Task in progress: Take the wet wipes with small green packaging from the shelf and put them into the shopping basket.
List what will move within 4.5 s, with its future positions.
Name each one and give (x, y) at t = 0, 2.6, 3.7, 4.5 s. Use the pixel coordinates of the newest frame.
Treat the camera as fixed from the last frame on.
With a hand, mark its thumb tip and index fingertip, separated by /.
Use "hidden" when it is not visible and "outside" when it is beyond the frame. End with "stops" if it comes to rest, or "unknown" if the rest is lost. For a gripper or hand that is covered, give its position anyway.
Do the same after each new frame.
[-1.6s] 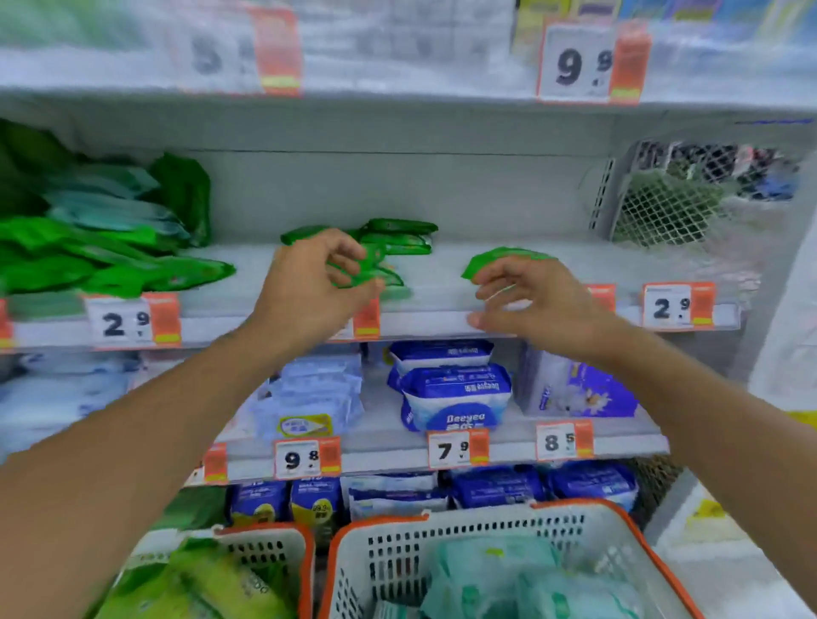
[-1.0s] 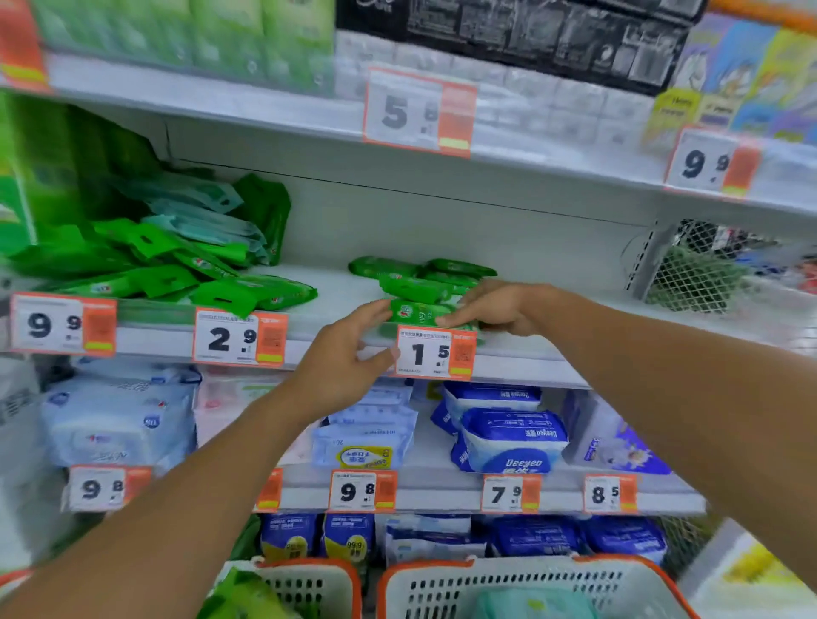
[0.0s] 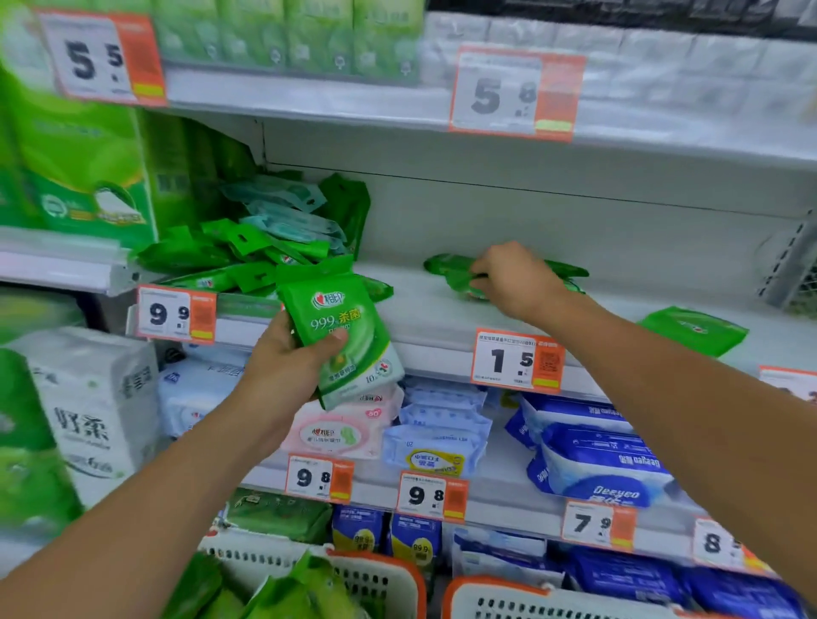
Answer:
small green wet wipe packs: (340, 332) hidden (417, 272) (329, 339)
small green wet wipe packs: (693, 329) (606, 284) (512, 296) (411, 294)
left hand: (345, 332)/(334, 305) (512, 330)/(485, 276) (396, 292)/(379, 254) (373, 342)/(351, 358)
right hand: (483, 277)/(497, 285) (607, 288)/(597, 287) (521, 315)/(525, 278) (385, 338)/(399, 318)

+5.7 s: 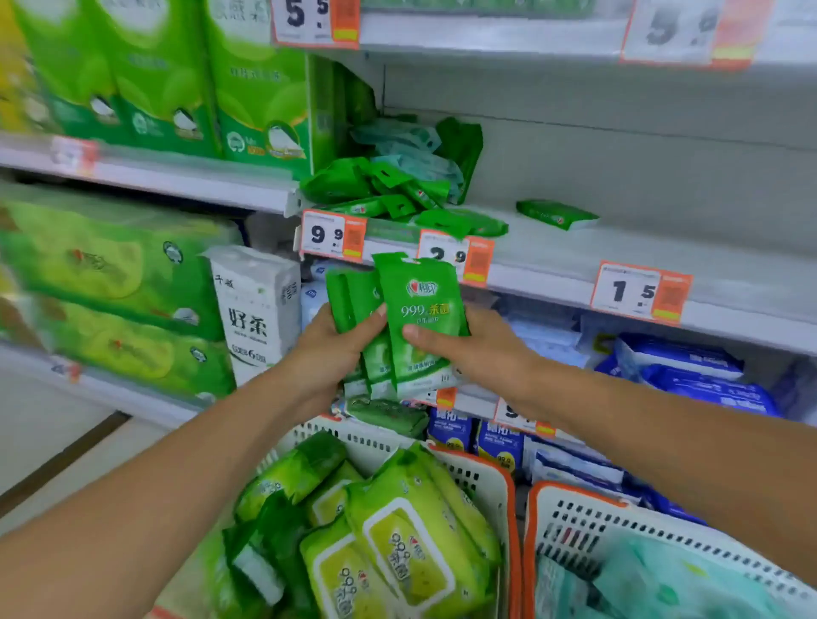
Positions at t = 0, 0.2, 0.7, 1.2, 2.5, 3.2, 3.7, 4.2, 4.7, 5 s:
small green wet wipe packs: (357, 332) (308, 393) (279, 526) stops
small green wet wipe packs: (423, 323) (364, 392) (325, 514) stops
small green wet wipe pack: hidden hidden hidden hidden (493, 160) (482, 295) (483, 362) (493, 364) (514, 372) (538, 371)
small green wet wipe pack: hidden hidden hidden hidden (599, 211) (586, 267) (594, 352) (575, 367) (538, 352) (553, 345)
small green wet wipe pack: hidden hidden hidden hidden (658, 183) (751, 281) (705, 286) (660, 295) (693, 277) (606, 331)
left hand: (388, 310)/(384, 305) (339, 378)/(338, 370) (329, 378)/(326, 376) (435, 198)/(406, 124) (463, 153)/(466, 140) (452, 243)/(434, 235) (478, 289)/(480, 302) (487, 296)/(499, 307) (521, 311)/(517, 306) (530, 296)/(526, 293)
right hand: (395, 335)/(405, 323) (335, 405)/(331, 391) (351, 367)/(348, 346) (441, 198)/(465, 167) (614, 215)/(620, 193) (655, 313)/(655, 282) (674, 310)/(610, 281) (626, 301)/(591, 287) (644, 276)/(636, 260) (546, 334)/(570, 324)

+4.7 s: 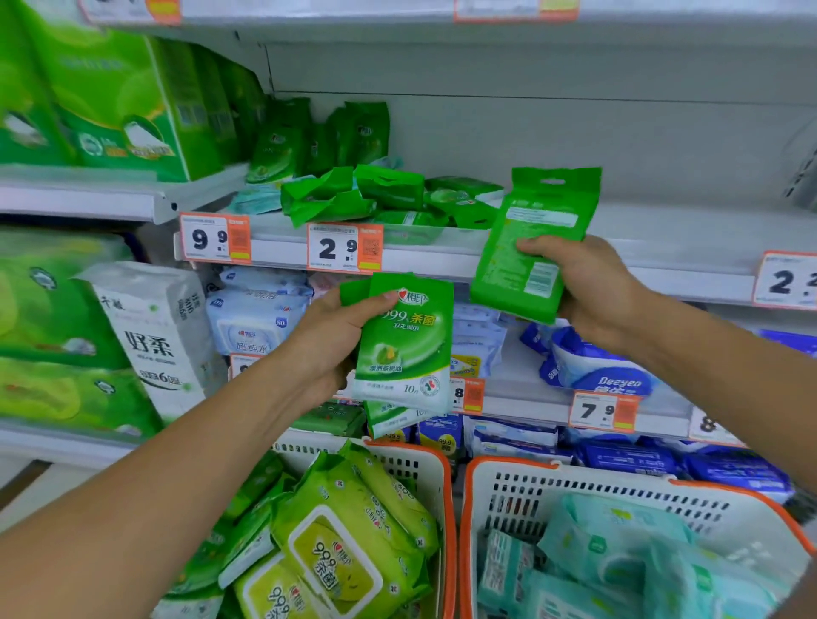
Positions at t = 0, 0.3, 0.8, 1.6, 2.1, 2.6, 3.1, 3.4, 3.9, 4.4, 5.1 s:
small green wet wipe pack: (380, 364) (397, 361) (350, 359) (182, 551) (177, 464) hidden hidden hidden hidden hidden hidden
small green wet wipe pack: (405, 340) (412, 331) (367, 343) (200, 530) (201, 459) hidden hidden hidden hidden hidden hidden
small green wet wipe pack: (535, 244) (458, 310) (430, 339) (212, 503) (225, 462) hidden hidden hidden hidden hidden hidden
small green wet wipe packs: hidden hidden hidden hidden (289, 185) (329, 174) (360, 131) (407, 230) (434, 374) (414, 357) (385, 335)
small green wet wipe packs: hidden hidden hidden hidden (370, 178) (395, 181) (473, 131) (537, 142) (452, 316) (482, 300) (456, 309)
left hand: (400, 297)/(401, 292) (404, 281)/(404, 278) (364, 298)/(366, 296) (180, 510)/(191, 486) (303, 184)/(288, 161) (334, 189)/(326, 177) (335, 91)/(332, 100) (379, 178)/(377, 192) (407, 305)/(418, 305) (422, 329)/(406, 292) (386, 283)/(392, 279)
right hand: (516, 246)/(506, 230) (422, 318)/(450, 304) (408, 357)/(443, 295) (209, 523)/(235, 505) (390, 161)/(399, 143) (396, 209)/(395, 195) (471, 147)/(471, 134) (517, 156)/(533, 125) (448, 339)/(454, 299) (475, 317)/(455, 303) (446, 317)/(431, 318)

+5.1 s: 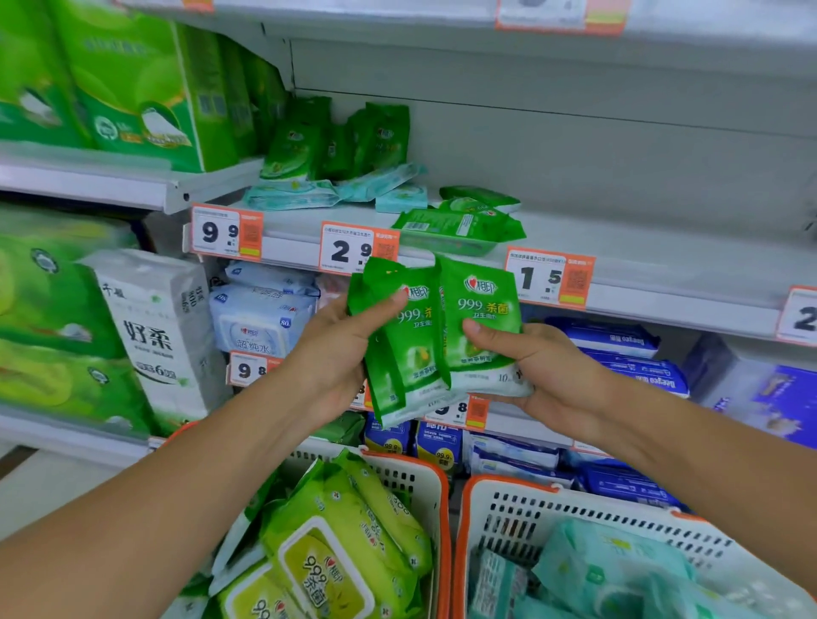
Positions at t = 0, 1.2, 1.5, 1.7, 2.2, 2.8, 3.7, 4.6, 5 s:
small green wet wipe packs: (396, 345) (186, 519) (178, 511) stops
small green wet wipe packs: (477, 325) (231, 510) (246, 505) stops
small green wet wipe pack: (453, 225) (453, 225) (453, 225) (453, 225) (442, 219) (409, 194) (389, 165) (392, 151) (408, 305)
small green wet wipe pack: hidden hidden hidden hidden hidden (434, 225) (380, 121) (344, 75) (375, 220)
small green wet wipe pack: (479, 198) (479, 198) (479, 198) (479, 198) (479, 198) (467, 194) (449, 167) (523, 192) (539, 263)
left hand: (402, 291)/(407, 288) (125, 563)/(182, 517) (174, 480)/(189, 462) (242, 361)/(250, 355) (425, 225)/(388, 208) (404, 202)/(388, 178) (406, 163)/(416, 161) (415, 149)/(391, 116) (426, 283)/(415, 254)
right hand: (464, 332)/(446, 330) (273, 495)/(225, 456) (304, 430)/(266, 421) (312, 340)/(277, 337) (453, 232)/(472, 215) (448, 210)/(460, 207) (442, 166)/(435, 178) (502, 221)/(553, 167) (558, 237)/(484, 276)

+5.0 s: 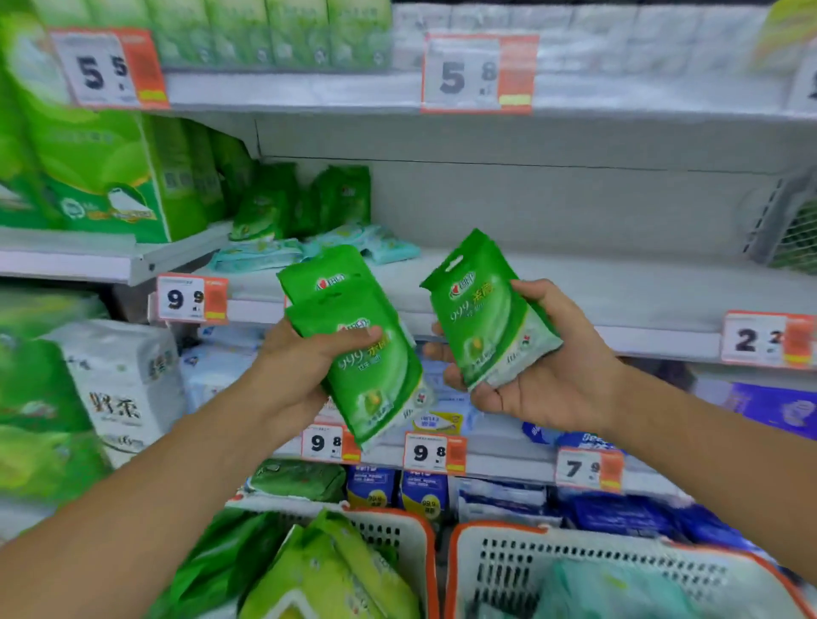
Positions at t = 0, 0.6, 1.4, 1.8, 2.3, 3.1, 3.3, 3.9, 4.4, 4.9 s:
small green wet wipe pack: (365, 361) (366, 389) (343, 478) (172, 614) outside hidden hidden hidden hidden hidden
small green wet wipe pack: (328, 283) (315, 325) (226, 514) outside outside hidden hidden hidden hidden hidden
small green wet wipe pack: (489, 310) (436, 365) (405, 447) (213, 612) outside hidden hidden hidden hidden hidden
small teal wet wipe packs: (255, 257) (255, 257) (255, 257) (255, 257) (255, 257) (255, 257) (255, 257) (286, 247) (299, 207) (429, 398)
small teal wet wipe packs: (364, 243) (364, 243) (364, 243) (364, 243) (364, 243) (364, 243) (364, 243) (360, 252) (448, 222) (533, 415)
left hand: (379, 340)/(371, 310) (392, 374)/(370, 338) (255, 455)/(256, 437) outside outside (228, 241)/(214, 233) (249, 274)/(213, 235) (290, 263)/(258, 255) (347, 202)/(321, 212) (462, 407)/(465, 379)
right hand: (495, 290)/(432, 330) (425, 391)/(395, 381) (395, 463)/(375, 464) outside/(234, 590) outside (295, 252)/(294, 247) (310, 271)/(351, 228) (333, 246)/(356, 248) (444, 209)/(437, 205) (568, 433)/(520, 377)

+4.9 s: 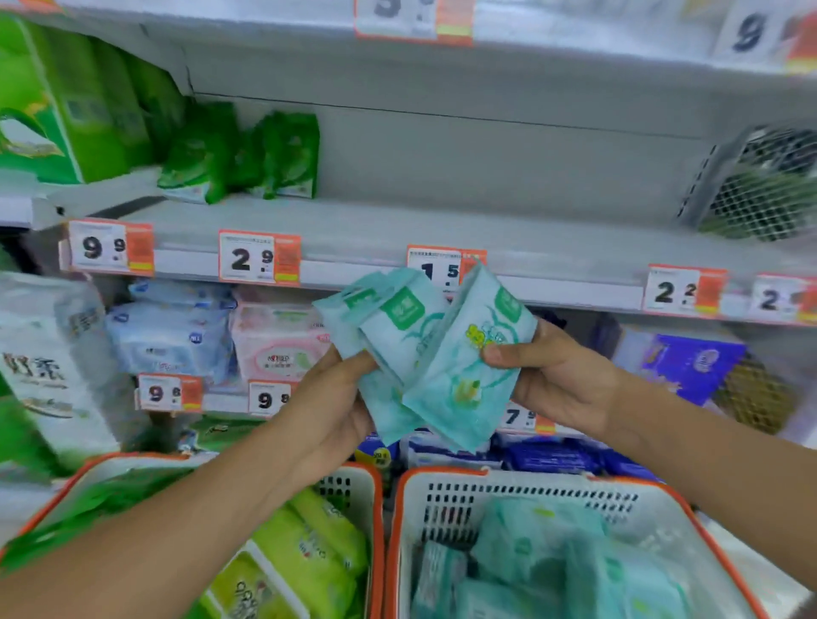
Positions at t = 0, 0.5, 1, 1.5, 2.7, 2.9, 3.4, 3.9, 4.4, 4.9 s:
small teal wet wipe packs: (364, 345) (401, 381) (447, 436) outside hidden hidden hidden hidden hidden hidden
small teal wet wipe packs: (462, 357) (492, 400) (514, 485) (535, 538) hidden hidden hidden hidden hidden hidden
small green wet wipe packs: (198, 153) (198, 153) hidden hidden (221, 156) (266, 169) (321, 173) (269, 142) (260, 356) (235, 394)
small green wet wipe packs: (290, 154) (290, 154) hidden hidden (279, 157) (333, 170) (450, 195) (440, 218) (369, 327) (349, 370)
small green wet wipe packs: (246, 160) (246, 160) hidden hidden (261, 185) (309, 196) (383, 201) (349, 204) stops
left hand: (396, 352)/(402, 327) (440, 395)/(434, 361) (487, 466)/(479, 429) (409, 432)/(397, 418) (242, 188)/(206, 154) (280, 200)/(255, 162) (353, 201)/(304, 162) (321, 156)/(280, 122) (269, 343)/(274, 318) (251, 378)/(260, 350)
right hand: (487, 368)/(453, 322) (515, 412)/(490, 375) (527, 483)/(507, 471) (519, 510)/(532, 480) (248, 167)/(251, 167) (299, 176)/(301, 177) (430, 195)/(428, 197) (438, 205)/(425, 205) (366, 336)/(363, 312) (338, 388)/(343, 358)

